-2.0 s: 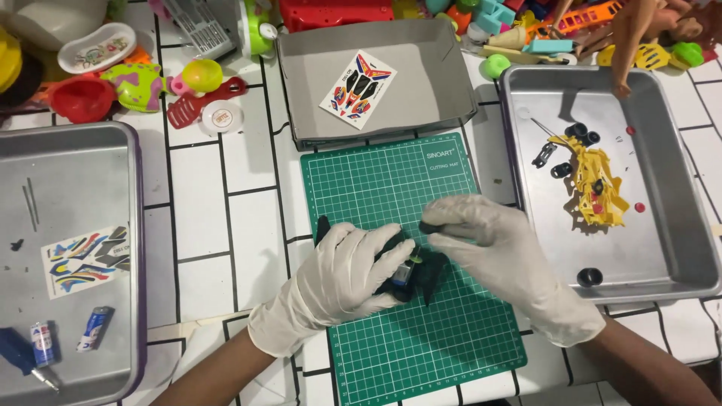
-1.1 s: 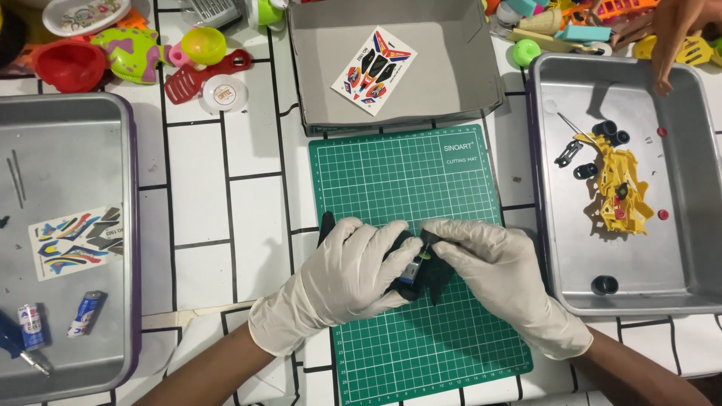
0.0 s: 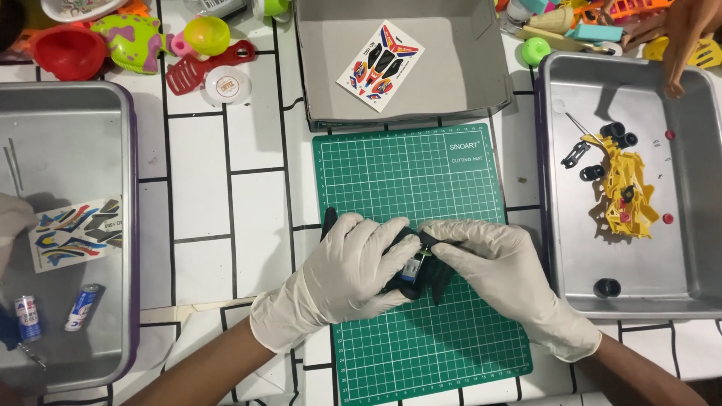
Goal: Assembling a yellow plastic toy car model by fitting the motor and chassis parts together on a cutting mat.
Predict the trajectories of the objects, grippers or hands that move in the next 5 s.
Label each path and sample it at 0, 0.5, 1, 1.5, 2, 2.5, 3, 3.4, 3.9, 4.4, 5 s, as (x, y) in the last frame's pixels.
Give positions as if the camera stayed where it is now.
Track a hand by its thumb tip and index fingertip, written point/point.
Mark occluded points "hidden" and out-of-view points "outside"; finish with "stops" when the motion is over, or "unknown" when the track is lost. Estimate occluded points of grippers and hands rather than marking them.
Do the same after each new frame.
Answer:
black toy car chassis with motor: (390, 262) (400, 259) (406, 271) (407, 274) (411, 265) (375, 251) (403, 232) (404, 232) (410, 233) (406, 228) (406, 228)
black toy wheel: (429, 239) (419, 232) hidden hidden hidden (436, 200) stops
black toy wheel: (613, 131) (613, 131) (613, 131) (613, 131) (613, 131) (613, 131) (613, 131) (613, 131) (641, 122) (459, 291) (450, 273)
left hand: (429, 290)/(423, 234) (403, 295)/(406, 212) (415, 318)/(412, 228) (418, 316)/(413, 229) (426, 311)/(411, 224) (354, 276)/(361, 203) (397, 290)/(382, 192) (397, 286)/(382, 196) (392, 294)/(379, 186) (475, 319)/(456, 279) (453, 287)/(446, 261)
right hand: (429, 250)/(421, 229) (408, 305)/(421, 216) (411, 304)/(415, 234) (414, 305)/(419, 234) (412, 310)/(440, 213) (620, 200)/(622, 177) (644, 150)/(632, 137) (665, 135)/(644, 118) (642, 137)/(632, 120) (471, 299)/(459, 282) (468, 281)/(465, 259)

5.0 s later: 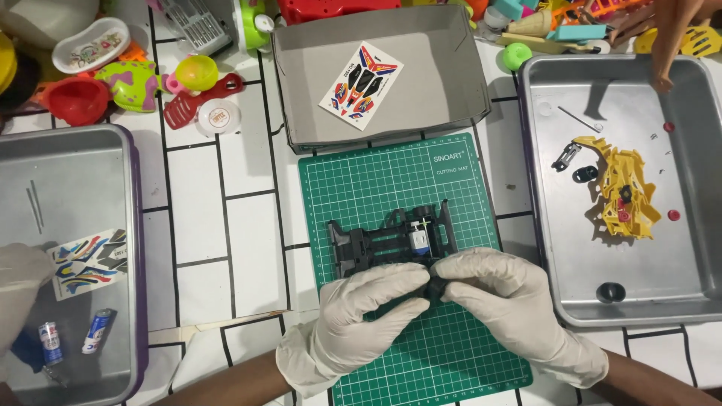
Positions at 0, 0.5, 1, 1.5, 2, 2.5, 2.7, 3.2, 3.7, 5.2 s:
black toy wheel: (433, 286) (431, 295) (429, 296) (431, 297) (432, 297) (430, 296) (429, 297) (430, 301) (485, 287) (577, 234)
black toy wheel: (610, 292) (610, 292) (610, 292) (610, 292) (610, 292) (610, 292) (610, 292) (610, 292) (610, 292) (610, 163)
left hand: (433, 301)/(422, 276) (435, 310)/(423, 279) (436, 312)/(425, 283) (435, 312)/(424, 285) (432, 314)/(422, 286) (430, 311)/(419, 281) (428, 313)/(418, 286) (432, 309)/(426, 291) (425, 309)/(420, 274) (430, 317)/(433, 291)
right hand: (449, 294)/(445, 273) (444, 300)/(444, 277) (442, 304)/(432, 274) (438, 313)/(438, 286) (437, 314)/(439, 283) (436, 312)/(440, 285) (433, 317)/(438, 288) (427, 317)/(431, 276) (482, 302)/(469, 266) (619, 176)/(604, 152)

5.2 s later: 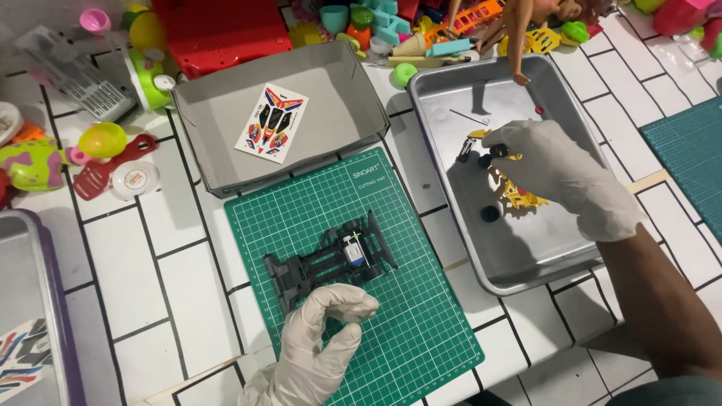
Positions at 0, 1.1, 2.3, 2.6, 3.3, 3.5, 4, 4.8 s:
black toy wheel: (499, 150) (359, 298) (362, 309) (377, 306) (455, 259) (566, 186) hidden hidden
left hand: (358, 322)/(362, 298) (361, 312)/(350, 297) (360, 319)/(352, 294) (341, 303)/(348, 281) (358, 335)/(359, 285) (358, 327)/(362, 286) (359, 333)/(364, 289) (304, 311)/(269, 257)
right hand: (503, 160)/(488, 143) (374, 314)/(360, 276) (366, 323)/(363, 292) (380, 308)/(373, 284) (443, 268)/(464, 241) (542, 183)/(550, 167) (515, 250)/(484, 220) (348, 267)/(319, 223)

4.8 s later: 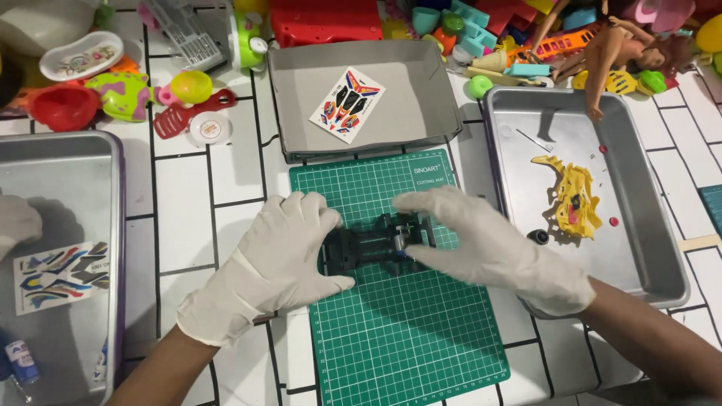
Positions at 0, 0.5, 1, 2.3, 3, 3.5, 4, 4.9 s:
black toy wheel: (538, 237) (538, 237) (538, 237) (538, 237) (454, 263) (398, 281) stops
thin metal axle: (534, 140) (534, 140) (534, 140) hidden hidden hidden (408, 286) (412, 292)
left hand: (352, 287)/(329, 228) (349, 273)/(325, 234) (362, 289)/(328, 230) (362, 260)/(342, 216) (407, 291)/(409, 271) (392, 275)/(404, 257) (399, 276)/(404, 264) (406, 283)/(405, 269)
right hand: (412, 252)/(395, 203) (372, 260)/(356, 219) (418, 231)/(399, 194) (540, 250)/(552, 218) (401, 302)/(403, 283) (433, 286)/(418, 271) (429, 287)/(420, 275) (431, 298)/(425, 281)

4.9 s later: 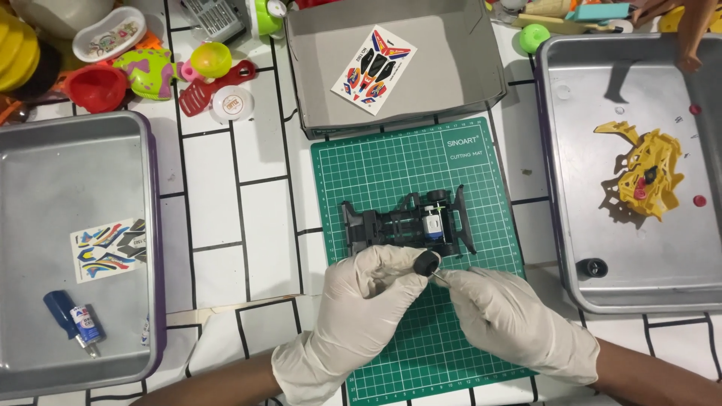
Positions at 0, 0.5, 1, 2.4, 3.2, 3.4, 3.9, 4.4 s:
black toy car chassis with motor: (405, 228) (405, 228) (405, 228) (424, 241) (415, 237) (396, 237) (399, 248) (407, 262)
black toy wheel: (426, 263) (420, 258) (425, 268) (427, 178) (421, 186) (437, 179) (462, 225) (456, 241)
thin metal axle: (440, 277) (436, 268) hidden (407, 220) (399, 219) hidden hidden hidden
left hand: (430, 274)/(429, 257) (420, 271)/(415, 251) (417, 274)/(416, 267) (412, 260)/(386, 192) (395, 242)/(385, 209) (386, 232)/(358, 182) (390, 230)/(377, 212) (407, 252)/(398, 228)
right hand: (461, 286)/(453, 270) (463, 286)/(452, 262) (452, 286)/(438, 279) (414, 207)/(409, 177) (416, 206)/(407, 193) (431, 194)/(433, 177) (449, 237)/(446, 206) (456, 261)/(461, 239)

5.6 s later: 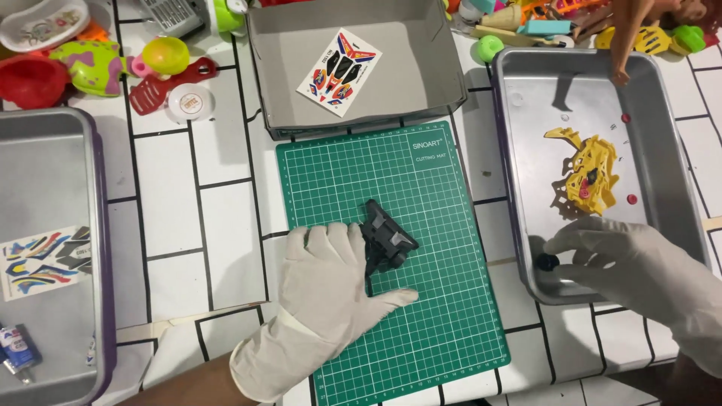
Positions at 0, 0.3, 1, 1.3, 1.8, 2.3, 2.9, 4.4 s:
black toy car chassis with motor: (378, 246) (376, 248) (373, 270) (389, 272) (390, 275) (393, 277) (371, 266) (404, 237)
black toy wheel: (397, 259) hidden hidden hidden hidden hidden (401, 293) (366, 217)
black toy wheel: (546, 262) (539, 254) (449, 240) (420, 219) (404, 241) (405, 248) (395, 235) (410, 193)
left hand: (420, 302)/(342, 250) (402, 273)/(345, 252) (407, 313)/(355, 246) (422, 282)/(385, 252) (428, 295)/(389, 257) (417, 306)/(387, 259) (359, 326)/(329, 218) (438, 373)/(419, 266)
right hand: (567, 275)/(549, 253) (558, 264)/(542, 231) (464, 255)/(457, 232) (429, 236)/(430, 217) (417, 250)/(408, 238) (420, 263)/(414, 245) (394, 306)/(391, 216) (623, 169)/(620, 143)

